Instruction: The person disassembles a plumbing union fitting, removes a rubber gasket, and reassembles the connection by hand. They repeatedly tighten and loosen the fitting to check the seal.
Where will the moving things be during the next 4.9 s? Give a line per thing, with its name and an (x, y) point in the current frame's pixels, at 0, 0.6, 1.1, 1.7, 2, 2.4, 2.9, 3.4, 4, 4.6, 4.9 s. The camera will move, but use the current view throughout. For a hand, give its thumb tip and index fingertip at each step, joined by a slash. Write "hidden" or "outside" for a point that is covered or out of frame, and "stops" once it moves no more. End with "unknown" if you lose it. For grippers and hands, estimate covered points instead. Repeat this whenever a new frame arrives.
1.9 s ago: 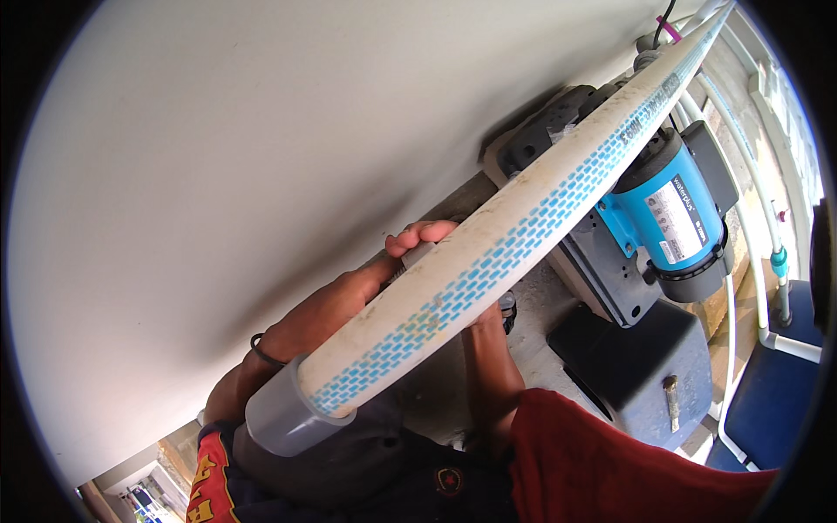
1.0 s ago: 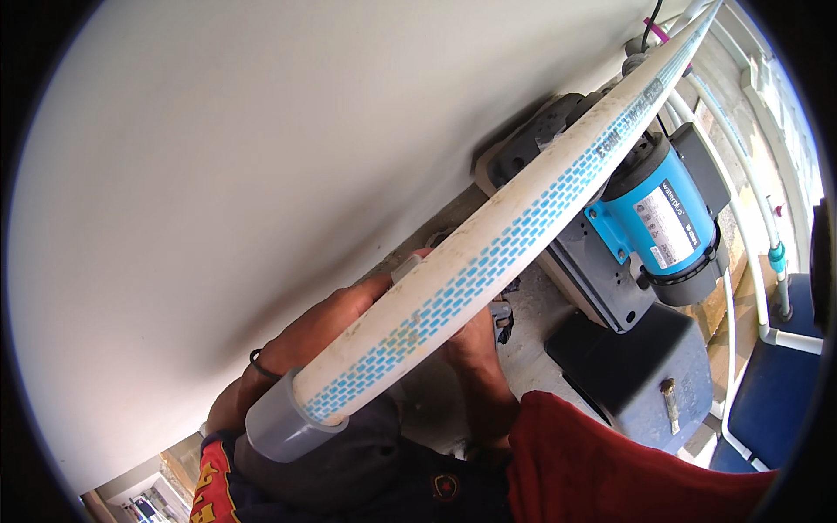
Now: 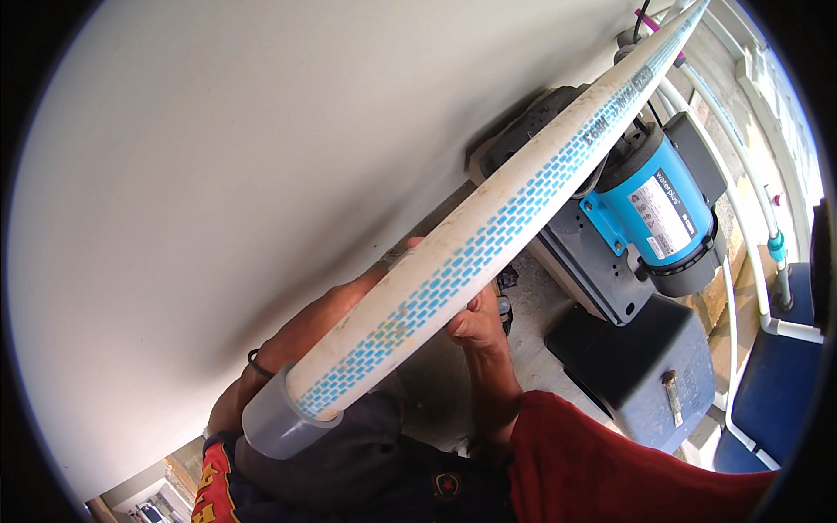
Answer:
grey PVC union nut: (422, 283) (448, 311) (455, 289) (433, 295) (435, 296) (435, 297) (430, 296) (430, 300) stops
left hand: (401, 315)/(409, 255) (387, 319)/(398, 276) (374, 316)/(391, 290) unknown
right hand: (456, 327)/(422, 239) (453, 327)/(426, 238) (474, 311)/(432, 223) (452, 319)/(433, 221) (457, 320)/(436, 221) (453, 323)/(434, 224) (438, 326)/(424, 232) (442, 321)/(407, 251) (435, 333)/(410, 245) (438, 331)/(415, 249) (443, 324)/(420, 236)

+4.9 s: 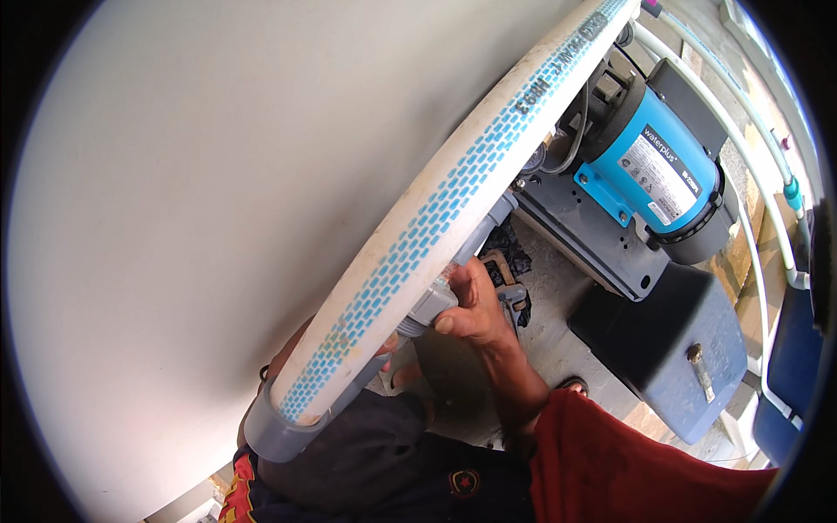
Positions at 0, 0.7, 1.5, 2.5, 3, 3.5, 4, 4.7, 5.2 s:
grey PVC union nut: (433, 302) (433, 302) (439, 307) (443, 304) (450, 296) (448, 302) stops
left hand: (361, 338)/(383, 296) (366, 337)/(384, 294) (363, 345)/(379, 300) (369, 340)/(384, 295) (370, 333)/(383, 290) (371, 339)/(386, 298) (370, 342)/(387, 305) (371, 339)/(389, 305) (378, 334)/(392, 298)
right hand: (438, 323)/(412, 236) (417, 322)/(407, 255) (439, 325)/(419, 240) (485, 316)/(424, 218) (447, 305)/(438, 225) (439, 322)/(434, 222) (460, 316)/(418, 242) (433, 325)/(411, 251) (459, 317)/(410, 240)

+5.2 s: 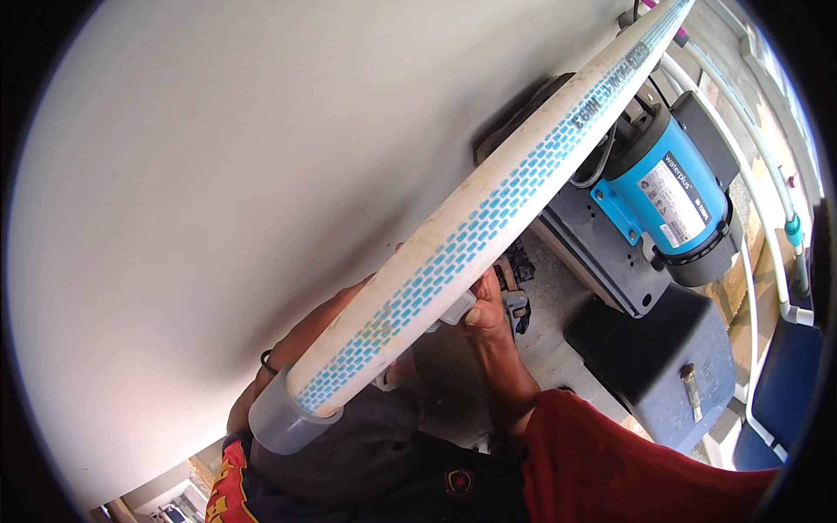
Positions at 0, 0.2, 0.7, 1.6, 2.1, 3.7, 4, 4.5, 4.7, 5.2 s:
grey PVC union nut: (458, 307) (459, 310) (459, 310) (469, 308) (415, 256) (422, 256) (416, 253) (470, 308) (469, 307) (455, 309)
left hand: (387, 327)/(401, 293) (397, 324)/(407, 288) (401, 321)/(409, 285) (406, 318)/(415, 285) (402, 320)/(413, 291) (406, 322)/(413, 295) (405, 320)/(413, 291) (406, 319)/(414, 288) (405, 318)/(413, 288) (397, 319)/(416, 302)
right hand: (472, 317)/(426, 237) (483, 326)/(434, 231) (452, 328)/(446, 233) (449, 324)/(444, 232) (470, 319)/(439, 219) (463, 319)/(449, 235) (453, 321)/(440, 235) (448, 333)/(431, 247) (439, 328)/(436, 245) (481, 311)/(405, 245)

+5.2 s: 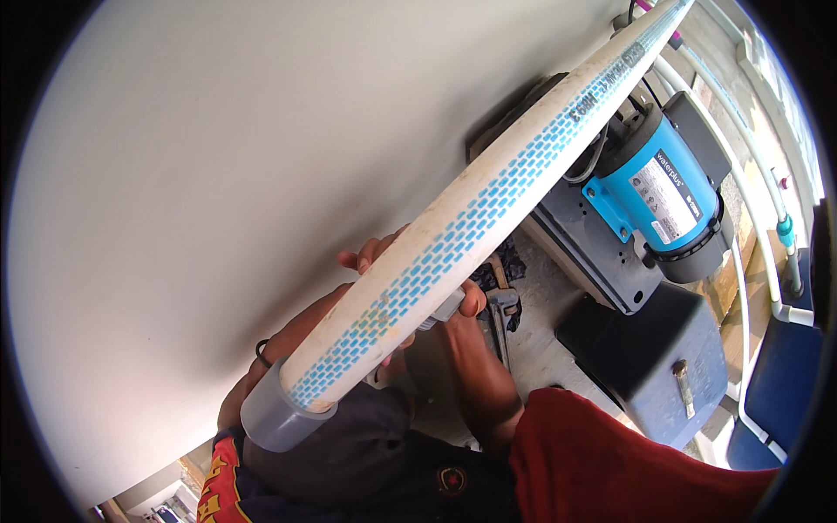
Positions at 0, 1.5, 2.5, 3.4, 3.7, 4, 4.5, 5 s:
grey PVC union nut: (447, 305) (430, 298) (440, 302) (435, 317) (446, 311) (440, 306) (427, 295) (429, 292)
left hand: (389, 314)/(408, 298) (398, 330)/(406, 307) (401, 333)/(406, 302) (399, 323)/(411, 307) (399, 321)/(411, 310) (397, 318)/(411, 310) (403, 352)/(410, 327) (404, 349)/(404, 329)
right hand: (473, 307)/(397, 241) (467, 311)/(396, 230) (449, 313)/(401, 225) (428, 301)/(409, 249) (463, 308)/(402, 236) (447, 304)/(403, 239) (458, 316)/(396, 225) (463, 313)/(408, 237)

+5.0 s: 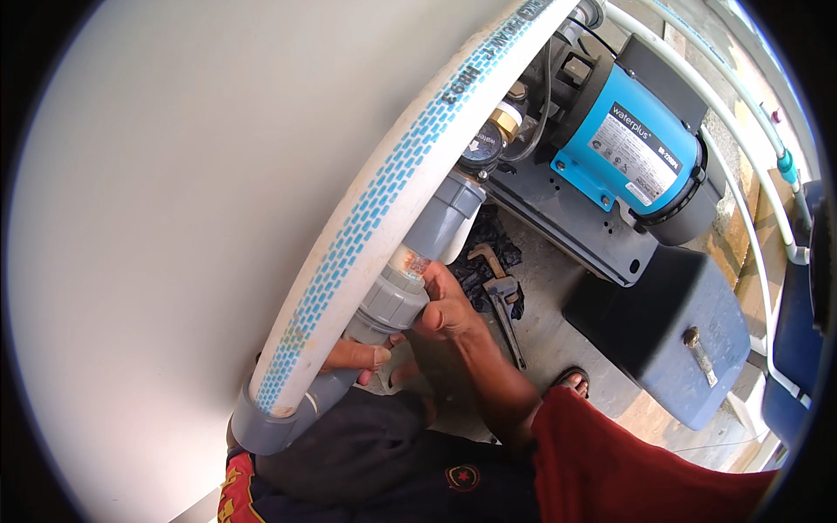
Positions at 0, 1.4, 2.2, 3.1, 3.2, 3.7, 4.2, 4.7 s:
grey PVC union nut: (395, 299) (399, 303) (379, 293) (386, 281) (385, 280) (372, 283) (387, 290) (376, 275)
left hand: (389, 356)/(391, 336) (386, 355)/(388, 335) (368, 363)/(380, 332) (363, 187)/(407, 252) (364, 187)/(413, 258) (348, 201)/(397, 260) (392, 228)/(380, 241) (348, 196)/(412, 257)
right hand: (426, 316)/(371, 248) (477, 274)/(385, 223) (357, 313)/(364, 254) (346, 287)/(372, 255) (346, 287)/(366, 256) (342, 292)/(355, 253) (391, 315)/(345, 252) (352, 287)/(361, 249)

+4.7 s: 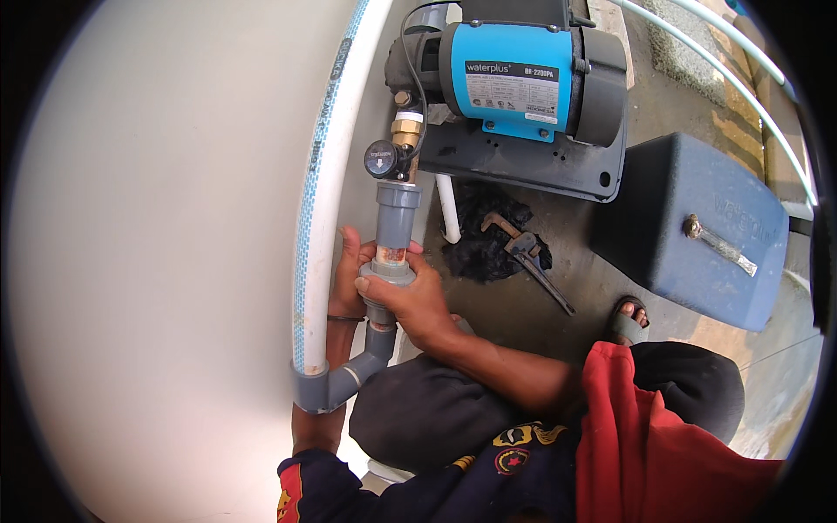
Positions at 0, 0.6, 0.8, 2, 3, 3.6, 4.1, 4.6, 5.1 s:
left hand: (343, 226)/(413, 249) (346, 226)/(416, 239) (363, 233)/(405, 250) (358, 226)/(400, 243) (347, 217)/(425, 238) (333, 229)/(408, 226) (336, 235)/(400, 233) (374, 247)/(398, 245) (358, 253)/(391, 257)
right hand: (365, 288)/(374, 258) (363, 291)/(390, 253) (379, 287)/(376, 251) (385, 278)/(379, 245) (375, 282)/(394, 250) (399, 279)/(393, 243) (389, 279)/(390, 248) (407, 277)/(371, 256) (429, 257)/(387, 248)

